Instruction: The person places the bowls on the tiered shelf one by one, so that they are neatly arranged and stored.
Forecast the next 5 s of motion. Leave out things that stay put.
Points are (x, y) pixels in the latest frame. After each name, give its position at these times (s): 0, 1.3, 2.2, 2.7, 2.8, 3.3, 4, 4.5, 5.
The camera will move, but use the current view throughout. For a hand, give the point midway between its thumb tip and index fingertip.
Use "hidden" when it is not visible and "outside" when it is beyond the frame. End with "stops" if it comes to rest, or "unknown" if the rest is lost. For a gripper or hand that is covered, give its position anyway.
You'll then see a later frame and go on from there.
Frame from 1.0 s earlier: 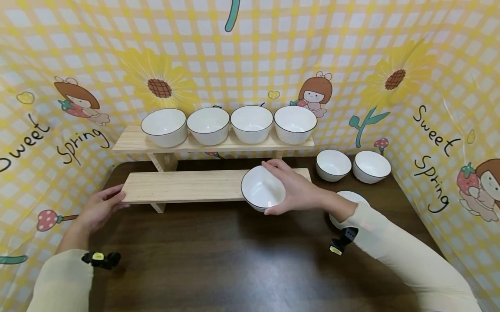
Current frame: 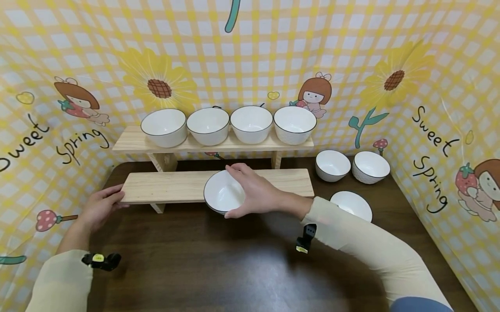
white bowl with dark rim: (225, 192) (180, 182) (168, 184) (164, 181) (162, 182) (158, 180) stops
right hand: (219, 188) (175, 178) (164, 180) (159, 179) (159, 178) (153, 176) (149, 174) (150, 174) (164, 179)

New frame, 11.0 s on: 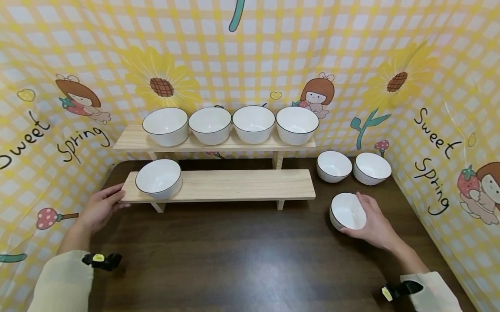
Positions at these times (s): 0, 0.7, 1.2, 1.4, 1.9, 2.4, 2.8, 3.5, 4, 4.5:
white bowl with dark rim: (349, 212) (352, 209) (346, 207) (342, 204) (332, 202) (315, 198) (299, 197) (276, 192) (259, 192) (245, 191)
right hand: (340, 209) (342, 207) (335, 205) (331, 203) (321, 200) (305, 196) (290, 196) (267, 191) (251, 190) (237, 188)

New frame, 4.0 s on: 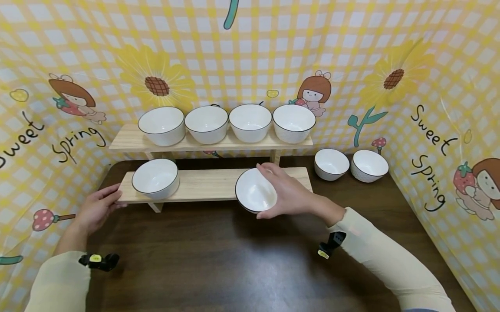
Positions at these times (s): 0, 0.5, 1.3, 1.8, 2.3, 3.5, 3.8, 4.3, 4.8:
white bowl with dark rim: (256, 191) (242, 190) (221, 186) (214, 182) (206, 180) (199, 176) stops
right hand: (249, 189) (235, 187) (215, 184) (206, 180) (199, 176) (191, 172) (190, 172) (190, 172) (197, 171)

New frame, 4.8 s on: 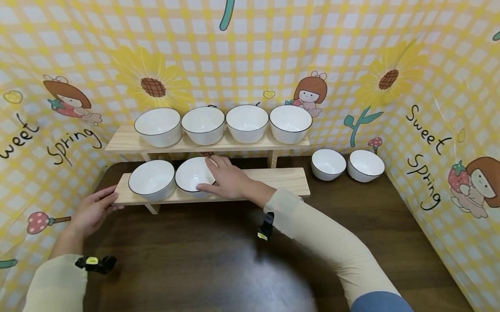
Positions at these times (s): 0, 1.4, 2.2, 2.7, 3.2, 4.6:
right hand: (194, 172) (255, 193) (307, 190) (335, 173) (352, 163) (354, 155)

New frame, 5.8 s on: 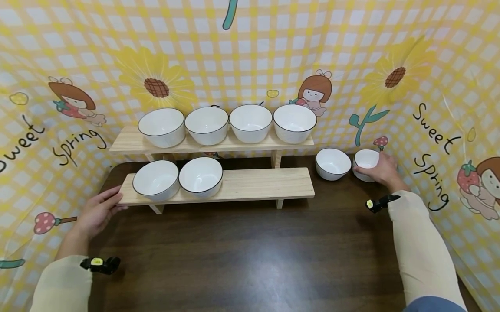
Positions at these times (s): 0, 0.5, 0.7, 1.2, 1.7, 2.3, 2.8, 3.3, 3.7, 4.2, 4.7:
white bowl with dark rim: (369, 165) (370, 166) (370, 166) (371, 168) (373, 165) (375, 163) (371, 166) (364, 172) (355, 176) (340, 178) (321, 180)
right hand: (358, 161) (358, 163) (359, 163) (360, 163) (361, 162) (363, 160) (359, 163) (354, 170) (344, 174) (328, 176) (310, 179)

